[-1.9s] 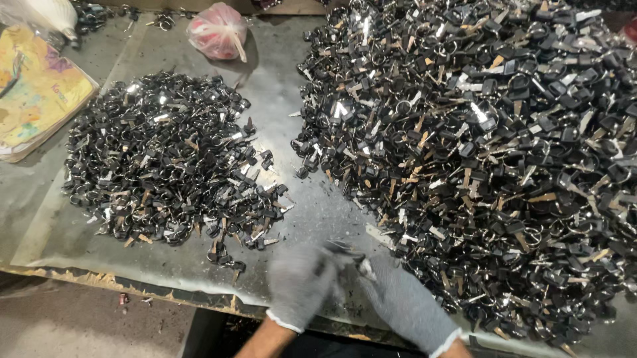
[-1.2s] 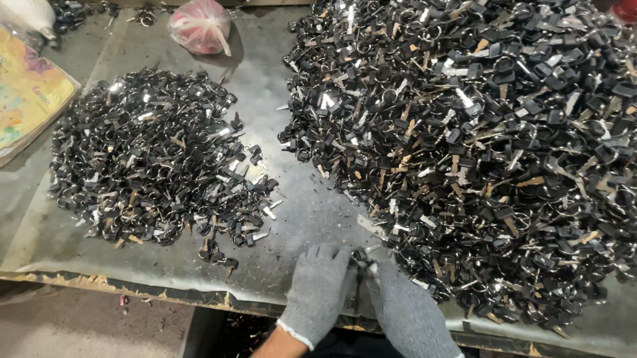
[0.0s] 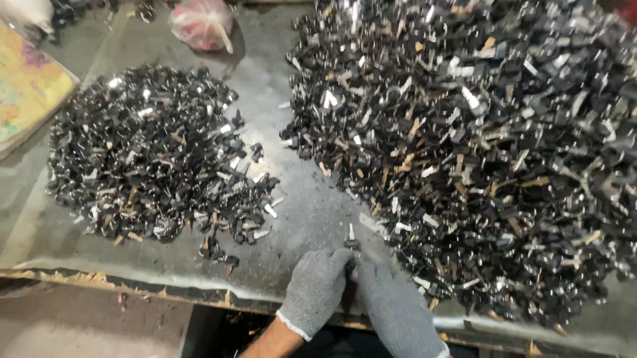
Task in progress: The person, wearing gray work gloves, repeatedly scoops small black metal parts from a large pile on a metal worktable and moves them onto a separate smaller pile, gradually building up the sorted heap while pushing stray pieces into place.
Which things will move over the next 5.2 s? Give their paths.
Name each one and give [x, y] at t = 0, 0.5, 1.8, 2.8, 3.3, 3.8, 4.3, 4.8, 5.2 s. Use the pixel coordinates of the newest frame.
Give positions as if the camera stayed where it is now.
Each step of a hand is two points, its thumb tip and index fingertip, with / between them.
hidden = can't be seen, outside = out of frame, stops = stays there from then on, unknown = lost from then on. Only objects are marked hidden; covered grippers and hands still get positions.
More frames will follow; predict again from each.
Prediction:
small metal trimming tool: [356, 276] [347, 287] [369, 259] [356, 257] [356, 264] [341, 281] [359, 261] [353, 258] [362, 257]
black-headed keys on a ring: [351, 243] [355, 257] [355, 245] [351, 236] [357, 251] [360, 252] [354, 251] [349, 244] [355, 246]
left hand: [341, 270]/[349, 254] [350, 248]/[368, 229] [339, 258]/[347, 247] [339, 263]/[348, 248] [344, 268]/[341, 262] [349, 252]/[356, 243] [340, 258]/[340, 252] [341, 268]/[338, 263] [347, 264]/[341, 252]
right hand: [367, 272]/[365, 266] [351, 300]/[359, 285] [363, 271]/[366, 243] [359, 274]/[368, 259] [370, 276]/[377, 250] [353, 297]/[361, 282] [368, 276]/[373, 256] [360, 271]/[362, 231] [374, 271]/[382, 250]

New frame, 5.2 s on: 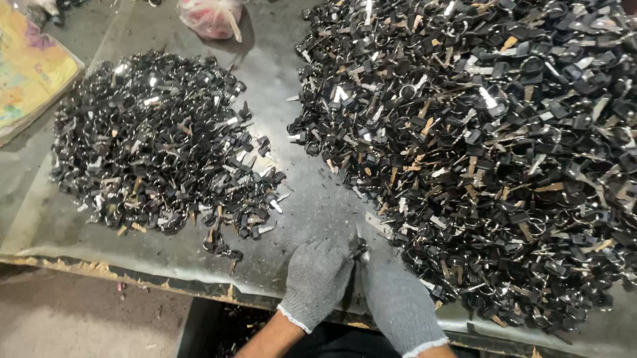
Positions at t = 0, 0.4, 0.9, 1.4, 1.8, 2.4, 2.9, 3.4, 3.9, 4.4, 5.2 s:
small metal trimming tool: [365, 257] [351, 280] [367, 255] [356, 249] [359, 255] [378, 255] [372, 254] [360, 255] [358, 247] [362, 250] [356, 262]
black-headed keys on a ring: hidden hidden hidden hidden hidden [365, 251] [352, 245] [353, 243] [353, 241] [351, 241] [356, 252]
left hand: [350, 263]/[345, 252] [345, 248]/[364, 225] [344, 247]/[338, 227] [339, 252]/[343, 245] [288, 203]/[285, 190] [357, 261]/[361, 249] [342, 260]/[345, 244] [343, 262]/[347, 249] [338, 256]/[346, 244] [336, 255]/[346, 234] [342, 266]/[335, 263]
right hand: [376, 271]/[385, 250] [358, 291]/[363, 262] [367, 271]/[379, 249] [366, 267]/[371, 251] [366, 270]/[372, 247] [376, 273]/[389, 259] [367, 264]/[377, 258] [367, 267]/[375, 255] [365, 262]/[370, 253] [369, 273]/[373, 252] [369, 278]/[371, 264]

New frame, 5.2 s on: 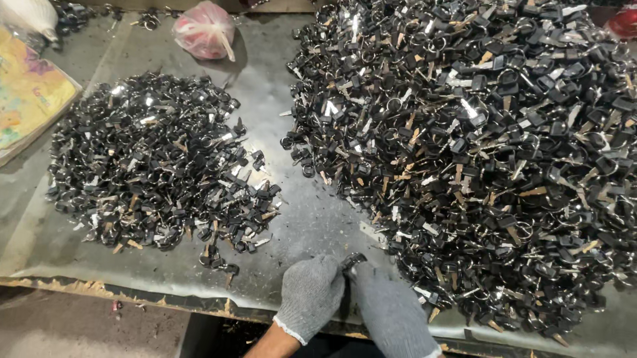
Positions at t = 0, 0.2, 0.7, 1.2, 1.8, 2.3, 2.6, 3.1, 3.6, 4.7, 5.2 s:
small metal trimming tool: [353, 271] [356, 264] [362, 277] [362, 274] [366, 271] [369, 268] [371, 266] [359, 265] hidden [359, 264] [368, 276]
black-headed keys on a ring: [352, 261] [350, 253] [349, 255] [348, 257] [350, 250] [352, 251] [353, 257] [353, 254] [350, 249] [301, 229] [278, 210]
left hand: [339, 275]/[332, 273] [339, 274]/[335, 272] [356, 256]/[351, 240] [348, 269]/[341, 254] [338, 269]/[339, 261] [341, 266]/[342, 262] [344, 271]/[340, 258] [342, 273]/[344, 263] [337, 270]/[347, 252] [330, 249]/[325, 250] [354, 255]/[357, 240]
right hand: [366, 287]/[368, 272] [363, 279]/[367, 264] [365, 287]/[364, 247] [362, 290]/[370, 263] [366, 288]/[365, 263] [372, 281]/[376, 266] [366, 278]/[373, 268] [363, 276]/[370, 256] [361, 285]/[363, 269] [364, 284]/[372, 267] [370, 289]/[378, 245]

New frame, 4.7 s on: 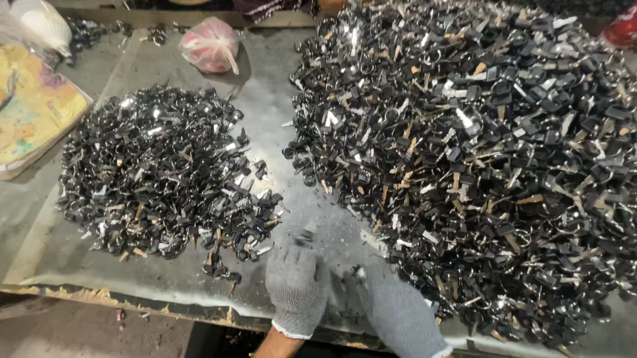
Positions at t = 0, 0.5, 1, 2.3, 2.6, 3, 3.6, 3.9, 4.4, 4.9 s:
small metal trimming tool: [360, 272] [370, 284] [358, 266] [361, 264] [360, 266] [360, 268] [360, 273] [357, 276] [359, 274] [343, 293]
black-headed keys on a ring: [303, 237] [279, 218] stops
black-headed keys on a ring: hidden [360, 254] [352, 259] [353, 251] [354, 253] [353, 250] [354, 253] [353, 264] stops
left hand: [331, 257]/[326, 258] [355, 264]/[358, 248] [339, 275]/[341, 260] [338, 274]/[343, 258] [339, 274]/[345, 259] [339, 274]/[347, 260] [341, 279]/[343, 266] [339, 278]/[347, 260] [345, 283]/[343, 274] [340, 258]/[350, 244]
right hand: [366, 292]/[374, 275] [372, 298]/[380, 253] [365, 287]/[372, 278] [363, 273]/[372, 256] [362, 282]/[370, 272] [366, 289]/[369, 271] [370, 287]/[375, 252] [366, 298]/[369, 283] [363, 278]/[371, 264] [349, 309]/[356, 290]

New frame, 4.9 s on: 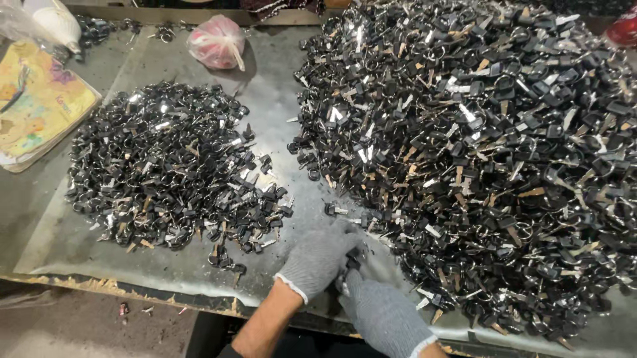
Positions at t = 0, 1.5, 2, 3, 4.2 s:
small metal trimming tool: [345, 287] hidden [356, 265] stops
black-headed keys on a ring: [355, 258] [347, 242] [351, 248] [354, 259] hidden
black-headed keys with silver blade: [332, 209] [332, 209] [332, 209] [332, 209] [346, 255]
left hand: [342, 252]/[353, 239] [335, 265]/[346, 242] [340, 271]/[341, 259] [335, 266]/[333, 262] [346, 271]/[342, 260]
right hand: [351, 303]/[358, 285] [369, 287]/[369, 255] [364, 273]/[363, 237] [372, 283]/[377, 267] [364, 276]/[361, 244]

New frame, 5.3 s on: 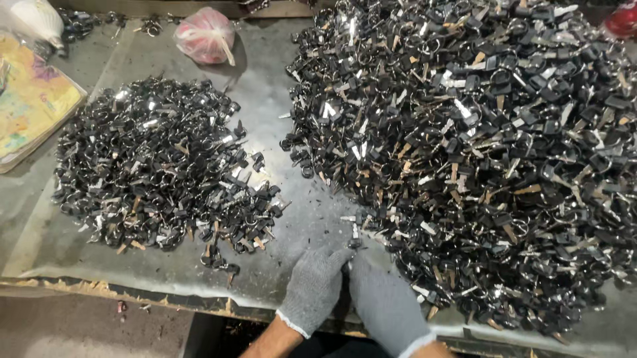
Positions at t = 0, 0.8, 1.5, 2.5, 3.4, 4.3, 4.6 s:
small metal trimming tool: [349, 266] [357, 273] [363, 271] [355, 257] [348, 262] [357, 264] hidden
black-headed keys with silver blade: [354, 242] [359, 255] [352, 249] [353, 246] [348, 244] [350, 254] [349, 252]
left hand: [335, 269]/[347, 251] [342, 283]/[333, 286] [343, 267]/[343, 250] [338, 264]/[345, 251] [333, 266]/[344, 253] [335, 267]/[339, 249] [335, 267]/[344, 253]
right hand: [364, 287]/[365, 269] [357, 290]/[361, 281] [364, 290]/[376, 264] [363, 268]/[368, 232] [355, 273]/[357, 253] [362, 277]/[366, 239] [368, 295]/[363, 260]

